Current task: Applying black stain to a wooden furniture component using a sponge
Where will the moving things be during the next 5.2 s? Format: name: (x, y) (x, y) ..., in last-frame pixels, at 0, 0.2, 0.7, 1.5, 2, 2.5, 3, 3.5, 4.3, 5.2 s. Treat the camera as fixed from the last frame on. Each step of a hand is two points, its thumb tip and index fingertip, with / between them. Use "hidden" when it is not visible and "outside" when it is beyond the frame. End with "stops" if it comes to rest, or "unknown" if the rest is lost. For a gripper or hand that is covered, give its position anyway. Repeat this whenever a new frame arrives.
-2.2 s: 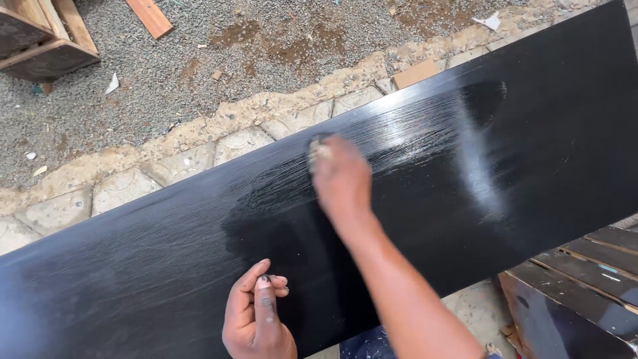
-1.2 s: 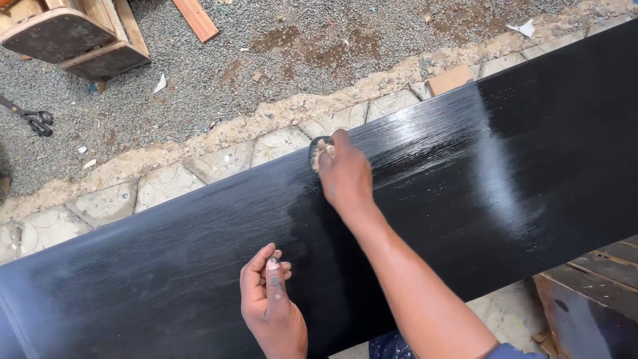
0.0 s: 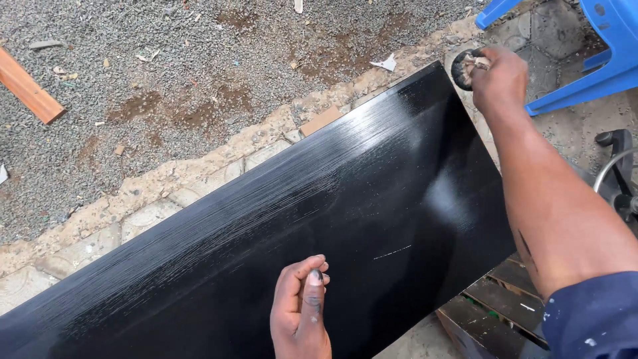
black-stained sponge pad: (468, 69) (513, 55) (423, 266) outside outside outside outside outside outside outside
left hand: (315, 276)/(325, 260) (345, 272)/(354, 259) (327, 339)/(343, 336) outside outside outside outside outside outside outside
right hand: (473, 68)/(480, 56) (517, 54)/(519, 45) (438, 262)/(429, 243) outside outside outside outside outside outside outside

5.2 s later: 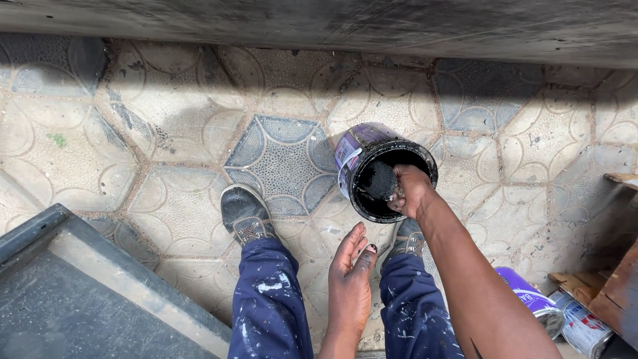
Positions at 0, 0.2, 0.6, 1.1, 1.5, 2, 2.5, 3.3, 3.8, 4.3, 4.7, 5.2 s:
black-stained sponge pad: (382, 181) (379, 182) (378, 166) (379, 178) (375, 196) (377, 191) (380, 202) (390, 205) (403, 200) (442, 188) (492, 186) (482, 191)
open purple can of black stain: (385, 173) (385, 173) (385, 173) (385, 173) (385, 173) (385, 173) (385, 173) (385, 173) (385, 173) (388, 177) (437, 178) (447, 173)
left hand: (370, 252)/(361, 225) (369, 253)/(362, 225) (371, 250)/(363, 226) (364, 249)/(357, 225) (365, 247)/(357, 225) (361, 247)/(355, 226) (343, 247)/(339, 230) (353, 241)/(348, 225) (361, 231)/(356, 218) (399, 207)/(360, 195) (451, 212)/(417, 192) (458, 220)/(431, 198)
right hand: (394, 174)/(400, 176) (391, 177)/(395, 176) (378, 171)/(387, 160) (388, 173)/(386, 171) (384, 190)/(383, 183) (380, 187)/(386, 189) (386, 195)/(385, 194) (400, 201)/(397, 206) (419, 197)/(412, 185) (447, 186)/(441, 175) (506, 189)/(501, 178) (498, 201)/(511, 181)

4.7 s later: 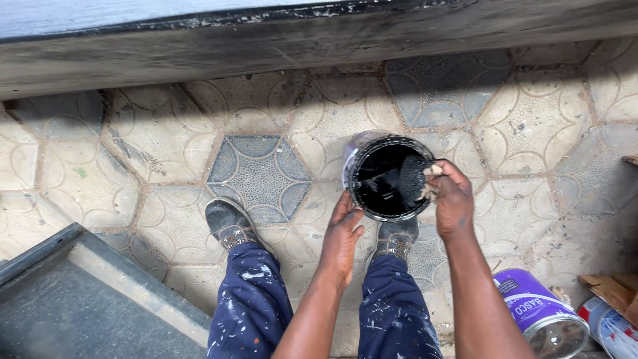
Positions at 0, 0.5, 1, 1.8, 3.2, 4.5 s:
black-stained sponge pad: (418, 179) (412, 185) (393, 160) (395, 178) (395, 194) (394, 191)
open purple can of black stain: (388, 176) (402, 170) stops
left hand: (364, 208)/(347, 190) (374, 216)/(362, 196) (365, 223)/(362, 204) (353, 221)/(353, 204) (335, 226)/(340, 208) (335, 229)/(340, 210)
right hand: (430, 181)/(425, 171) (426, 194)/(444, 174) (396, 165)/(410, 152) (403, 174)/(405, 166) (403, 186)/(413, 191) (403, 180)/(408, 184)

